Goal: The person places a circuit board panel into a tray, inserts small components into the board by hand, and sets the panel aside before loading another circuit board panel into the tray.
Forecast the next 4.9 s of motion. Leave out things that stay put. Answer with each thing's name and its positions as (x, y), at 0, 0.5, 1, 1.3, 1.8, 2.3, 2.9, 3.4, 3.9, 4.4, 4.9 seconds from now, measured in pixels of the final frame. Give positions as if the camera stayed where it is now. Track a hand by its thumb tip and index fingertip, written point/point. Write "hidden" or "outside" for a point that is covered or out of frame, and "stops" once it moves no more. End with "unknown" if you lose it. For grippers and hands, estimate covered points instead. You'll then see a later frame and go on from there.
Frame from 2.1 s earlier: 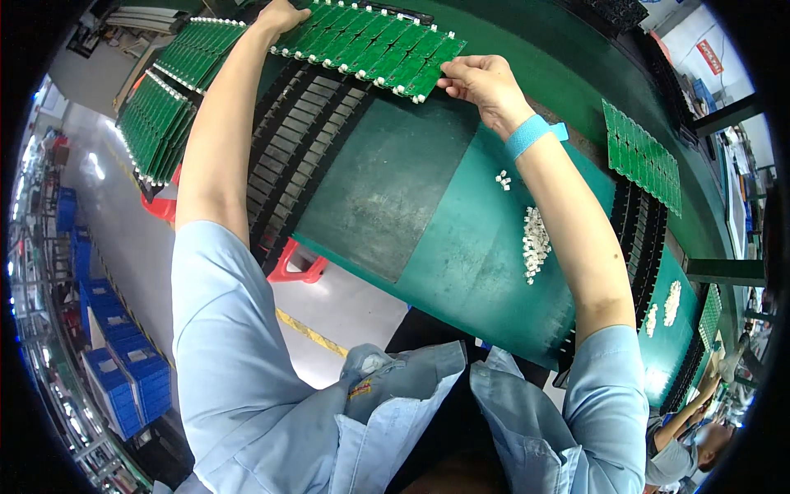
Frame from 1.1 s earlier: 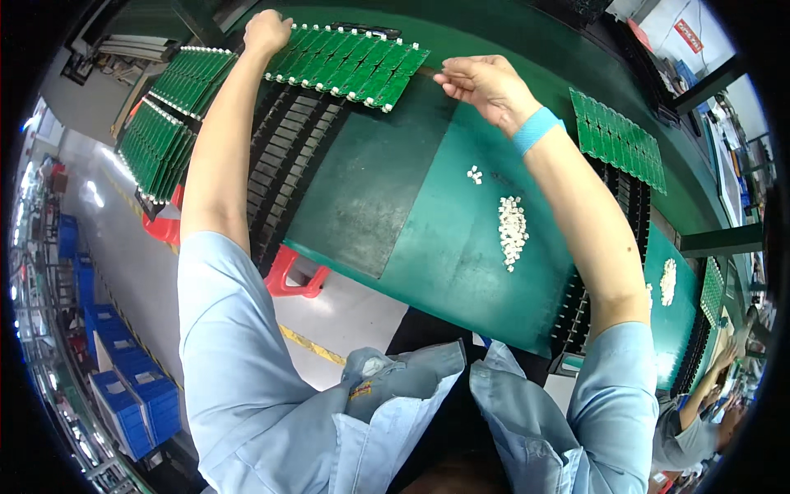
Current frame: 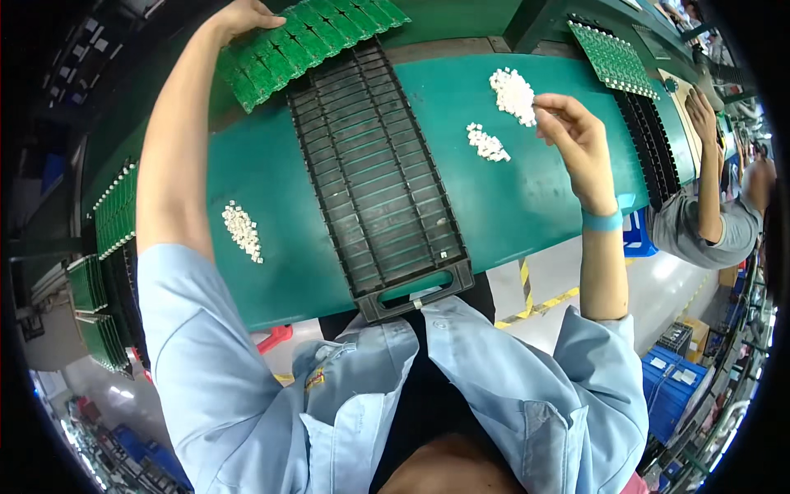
green circuit board panel: (309, 37) (322, 155) (357, 174) (362, 175) stops
small white connector: hidden hidden hidden hidden hidden hidden (396, 51) (373, 51) stops
small white connector: hidden hidden hidden hidden hidden hidden (210, 217) (197, 205) (231, 166) (259, 115) (277, 97)
left hand: (289, 22)/(277, 29) (268, 155)/(274, 161) (321, 193)/(314, 191) (328, 188)/(322, 188) (341, 200)/(322, 224) (224, 207)/(226, 215) (207, 211)/(204, 205) (192, 204)/(196, 201) (225, 171)/(232, 166) (251, 124)/(258, 119) (271, 100)/(276, 95)
right hand: (541, 117)/(535, 101) (484, 127)/(481, 122) (509, 104)/(508, 99) (507, 104)/(508, 101) (517, 97)/(516, 91) (515, 105)/(513, 99) (420, 26)/(409, 20) (390, 49)/(382, 45) (390, 48)/(383, 46) (387, 51)/(381, 47) (508, 70)/(506, 65)

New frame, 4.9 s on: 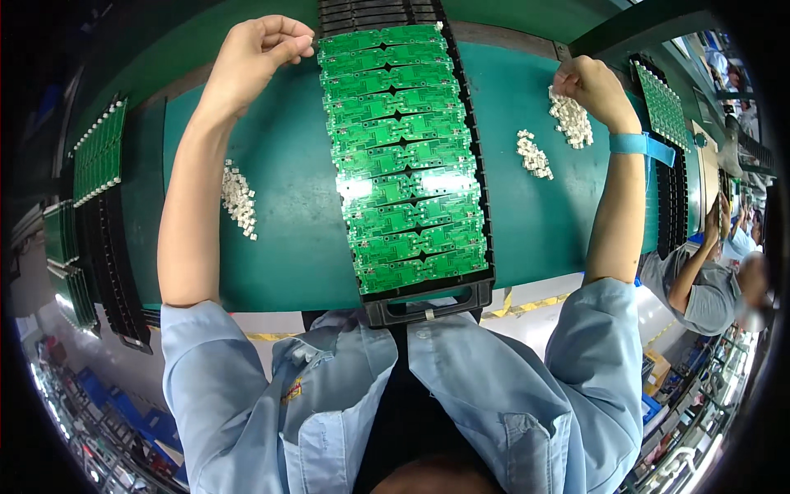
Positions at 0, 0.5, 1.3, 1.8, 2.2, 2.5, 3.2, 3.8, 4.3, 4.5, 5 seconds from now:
small white connector: (312, 41) (312, 37) (323, 46) (327, 49) stops
small white connector: hidden (556, 82) (538, 60) (450, 37) stops
small white connector: hidden hidden hidden hidden hidden (184, 171) (179, 167) (275, 82) (323, 70) stops
small white connector: hidden hidden hidden hidden hidden hidden hidden (558, 81) (532, 59) (506, 47) (471, 47)
left hand: (305, 42)/(311, 38) (303, 43)/(309, 38) (317, 48)/(320, 45) (324, 50)/(323, 45) (206, 97)/(207, 91) (176, 181)/(175, 172) (175, 175)/(176, 169) (268, 92)/(275, 79) (315, 75)/(321, 69) stops
right hand: (562, 83)/(561, 77) (564, 85)/(561, 82) (546, 69)/(543, 60) (459, 38)/(450, 30) (460, 41)/(451, 32) (456, 39)/(447, 32) (558, 53)/(555, 45) (558, 82)/(557, 76) (536, 66)/(532, 59) (511, 55)/(508, 50) (473, 53)/(472, 54)

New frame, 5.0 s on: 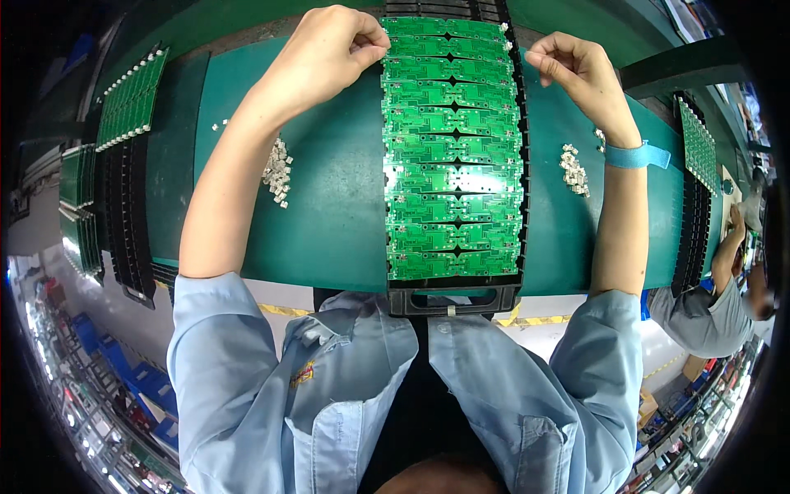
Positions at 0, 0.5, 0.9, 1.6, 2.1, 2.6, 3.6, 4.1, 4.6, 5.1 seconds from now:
small white connector: (528, 54) (530, 61) (515, 63) stops
small white connector: hidden hidden (220, 123) (289, 80) (365, 50) (367, 63) (387, 72) stops
small white connector: hidden hidden hidden hidden hidden (596, 113) (541, 67) (514, 82) stops
left hand: (378, 52)/(381, 47) (214, 117)/(217, 107) (211, 129)/(210, 126) (282, 84)/(283, 80) (353, 57)/(351, 59) (363, 60)/(371, 58) (372, 75)/(372, 67) (219, 100)/(222, 90) (214, 128)/(216, 119) (217, 122)/(217, 119)
right hand: (531, 61)/(529, 61) (535, 64)/(528, 63) (524, 68)/(519, 67) (521, 64)/(517, 59) (606, 88)/(607, 82) (601, 113)/(602, 108) (549, 75)/(539, 65) (520, 86)/(513, 81) stops

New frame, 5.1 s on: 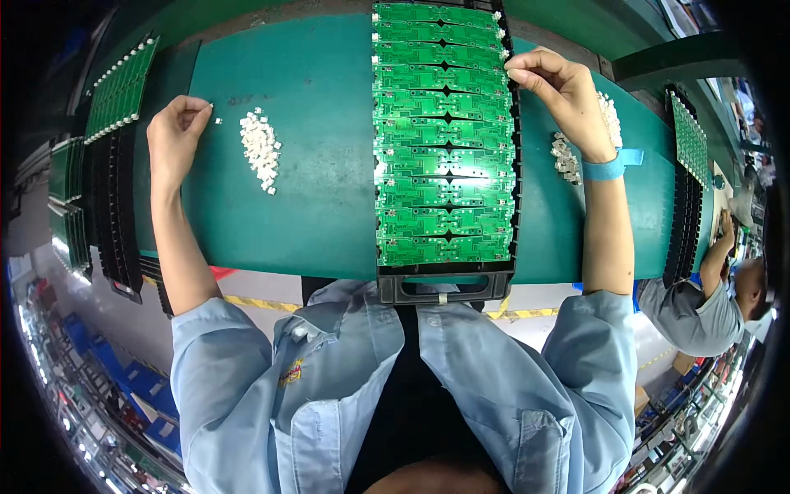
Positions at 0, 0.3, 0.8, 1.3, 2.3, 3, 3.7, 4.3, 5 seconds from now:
small white connector: (211, 106) (205, 95) (321, 66) (372, 78) (378, 82) stops
small white connector: hidden hidden hidden (592, 111) (540, 96) (513, 96) stops
small white connector: (219, 121) (219, 121) (219, 121) (219, 121) hidden (220, 116) (343, 82) (368, 66) hidden
left hand: (205, 111)/(205, 109) (204, 100)/(205, 97) (308, 72)/(314, 64) (358, 79)/(365, 75) (242, 89)/(246, 74) (212, 122)/(214, 118) (335, 89)/(341, 87) (361, 73)/(361, 71) (371, 77)/(370, 75)
right hand: (517, 76)/(508, 68) (515, 78)/(508, 70) (596, 111)/(594, 103) (593, 116)/(592, 109) (545, 99)/(536, 93) (522, 99)/(517, 96) stops

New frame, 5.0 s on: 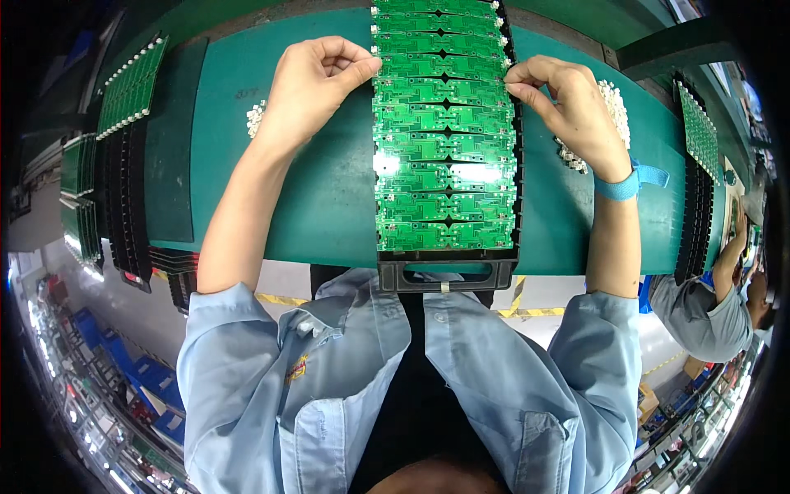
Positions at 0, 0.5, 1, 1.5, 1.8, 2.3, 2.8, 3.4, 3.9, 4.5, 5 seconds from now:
small white connector: hidden hidden hidden hidden (354, 44) (352, 64) (371, 90) (382, 98) (351, 61) hidden hidden
left hand: (371, 69)/(370, 67) (374, 68)/(373, 71) (374, 66)/(371, 71) (372, 65)/(369, 69) (352, 51)/(356, 52) (347, 66)/(357, 60) (362, 92)/(366, 93) (369, 99)/(365, 91) (340, 75)/(339, 64) (346, 95)/(350, 81) (369, 111)/(374, 98)
right hand: (521, 92)/(519, 83) (520, 89)/(516, 81) (517, 89)/(514, 82) (515, 90)/(511, 81) (515, 88)/(511, 80) (579, 77)/(573, 70) (587, 84)/(584, 75) (592, 87)/(587, 79) (621, 94)/(621, 90) (668, 364)/(687, 344) unknown

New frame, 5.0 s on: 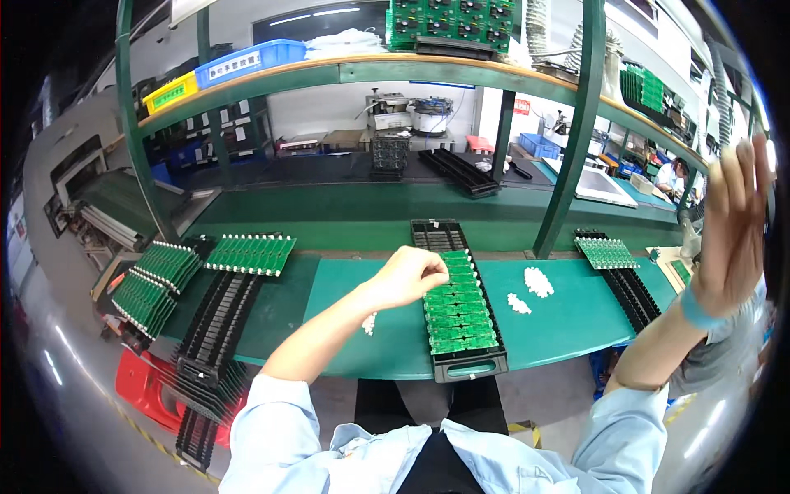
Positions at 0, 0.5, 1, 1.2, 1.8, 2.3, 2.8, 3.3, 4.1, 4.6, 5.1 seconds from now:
small white connector: hidden hidden hidden hidden hidden hidden (475, 316) (418, 300) hidden hidden hidden
left hand: (440, 278)/(439, 277) (328, 100)/(324, 98) (344, 263)/(342, 261) (330, 292)/(329, 291) (325, 296)/(325, 296) (341, 279)/(340, 280) (469, 319)/(471, 307) (414, 301)/(418, 297) (413, 306)/(413, 304) (407, 302)/(409, 302) (407, 297)/(411, 294)
right hand: (759, 183)/(741, 123) (567, 79)/(562, 79) (569, 164)/(560, 161) (547, 198)/(540, 195) (535, 269)/(537, 269) (531, 268)/(531, 266) (484, 312)/(480, 305) (530, 285)/(529, 283) (538, 285)/(537, 283) (526, 270)/(526, 271) (520, 273)/(520, 272)

